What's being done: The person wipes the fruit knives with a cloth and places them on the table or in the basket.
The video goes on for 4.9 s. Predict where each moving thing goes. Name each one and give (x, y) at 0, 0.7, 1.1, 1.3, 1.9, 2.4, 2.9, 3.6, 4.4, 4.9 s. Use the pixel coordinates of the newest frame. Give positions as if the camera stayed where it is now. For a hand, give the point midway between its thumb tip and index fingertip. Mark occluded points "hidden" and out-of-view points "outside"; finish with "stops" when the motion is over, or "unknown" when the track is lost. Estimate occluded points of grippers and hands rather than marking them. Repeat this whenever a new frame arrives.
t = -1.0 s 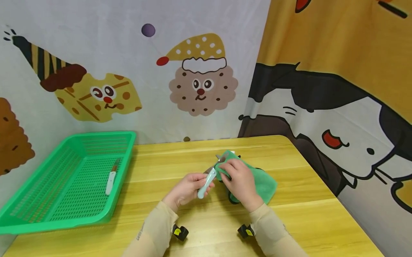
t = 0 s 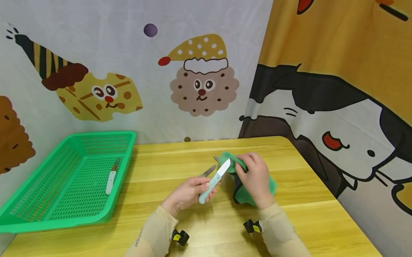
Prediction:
light blue fruit knife: (215, 180) (203, 165) (205, 167) (209, 170) (208, 179) (210, 179) (208, 175) (208, 177) (210, 181) (210, 181)
green and black cloth: (246, 181) (262, 176) (236, 190) (228, 193) (226, 194) (231, 189) (233, 187) (224, 196) (227, 192) (230, 191)
left hand: (215, 185) (202, 172) (204, 174) (207, 178) (208, 183) (208, 185) (207, 182) (209, 182) (209, 186) (209, 187)
right hand: (239, 160) (290, 146) (241, 161) (228, 165) (220, 168) (236, 158) (242, 156) (218, 171) (231, 163) (236, 160)

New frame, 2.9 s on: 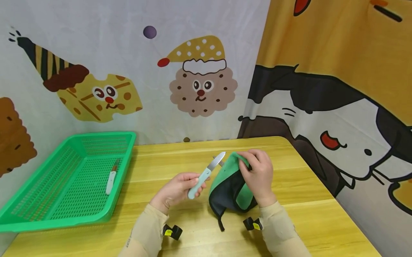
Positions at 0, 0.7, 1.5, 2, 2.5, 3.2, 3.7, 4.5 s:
light blue fruit knife: (207, 174) (207, 176) (208, 181) (208, 181) (210, 168) (211, 166) (213, 170) (214, 169)
green and black cloth: (232, 186) (223, 195) (226, 191) (228, 190) (233, 185) (222, 192) (221, 193) (230, 186)
left hand: (206, 181) (207, 182) (208, 185) (208, 186) (205, 176) (201, 168) (207, 170) (207, 170)
right hand: (240, 155) (216, 171) (230, 162) (234, 160) (246, 154) (225, 165) (223, 167) (242, 156)

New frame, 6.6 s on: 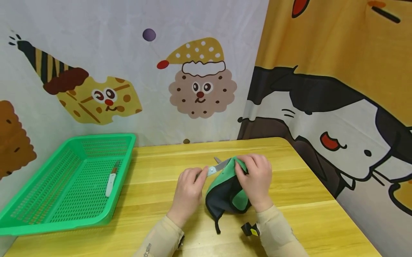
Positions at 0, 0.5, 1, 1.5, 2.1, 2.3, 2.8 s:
light blue fruit knife: (213, 170) (211, 170) (212, 172) (214, 171) (212, 169) (212, 168) (197, 163)
green and black cloth: (227, 189) (219, 195) (219, 195) (225, 191) (245, 179) (255, 177) (271, 180)
left hand: (206, 172) (205, 172) (207, 174) (206, 173) (205, 171) (204, 171) (189, 167)
right hand: (238, 159) (220, 168) (220, 169) (233, 161) (268, 149) (286, 145) (297, 145)

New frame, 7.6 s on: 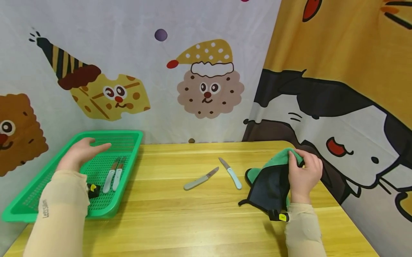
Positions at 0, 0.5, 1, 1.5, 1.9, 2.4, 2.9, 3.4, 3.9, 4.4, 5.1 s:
gray-green fruit knife: (202, 180) (202, 180) (202, 180) (204, 179) (203, 179) (203, 179) (203, 179) (203, 179) (204, 171) (204, 162) (215, 174)
green and black cloth: (270, 183) (270, 183) (271, 182) (271, 183) (270, 183) (270, 183) (270, 183) (270, 183) (270, 183) (267, 184) (247, 194)
left hand: (100, 142) (140, 140) (177, 155) (199, 173) (200, 183) (201, 187) (199, 186) (199, 184) (201, 177) (203, 168) (213, 179)
right hand: (296, 151) (296, 150) (295, 150) (293, 149) (292, 149) (292, 150) (292, 150) (292, 150) (292, 149) (284, 150) (236, 165)

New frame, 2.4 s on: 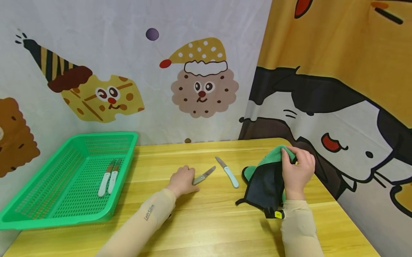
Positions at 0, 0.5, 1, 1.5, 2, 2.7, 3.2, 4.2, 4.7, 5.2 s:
gray-green fruit knife: (200, 178) (199, 179) (199, 179) (200, 171) (200, 162) (211, 174) (213, 182) stops
green and black cloth: (267, 181) (266, 181) (266, 181) (266, 181) (263, 182) (243, 193) stops
left hand: (197, 187) (196, 186) (195, 184) (198, 177) (199, 168) (209, 178) (214, 184) stops
right hand: (287, 147) (287, 147) (287, 147) (287, 147) (279, 147) (231, 164) (220, 172) (235, 162) (221, 171) (230, 165)

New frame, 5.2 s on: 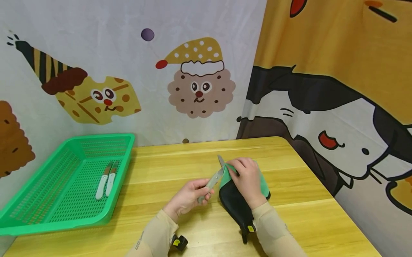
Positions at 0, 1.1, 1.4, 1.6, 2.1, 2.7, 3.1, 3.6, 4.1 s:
gray-green fruit knife: (213, 181) (210, 174) (211, 178) (212, 179) (215, 182) (216, 184) (210, 175) (200, 161) (205, 167)
left hand: (214, 186) (211, 182) (213, 184) (214, 186) (215, 188) (215, 191) (207, 183) (193, 166) (199, 169)
right hand: (228, 165) (231, 164) (221, 170) (219, 172) (223, 169) (234, 162) (243, 157) (244, 155) (225, 166)

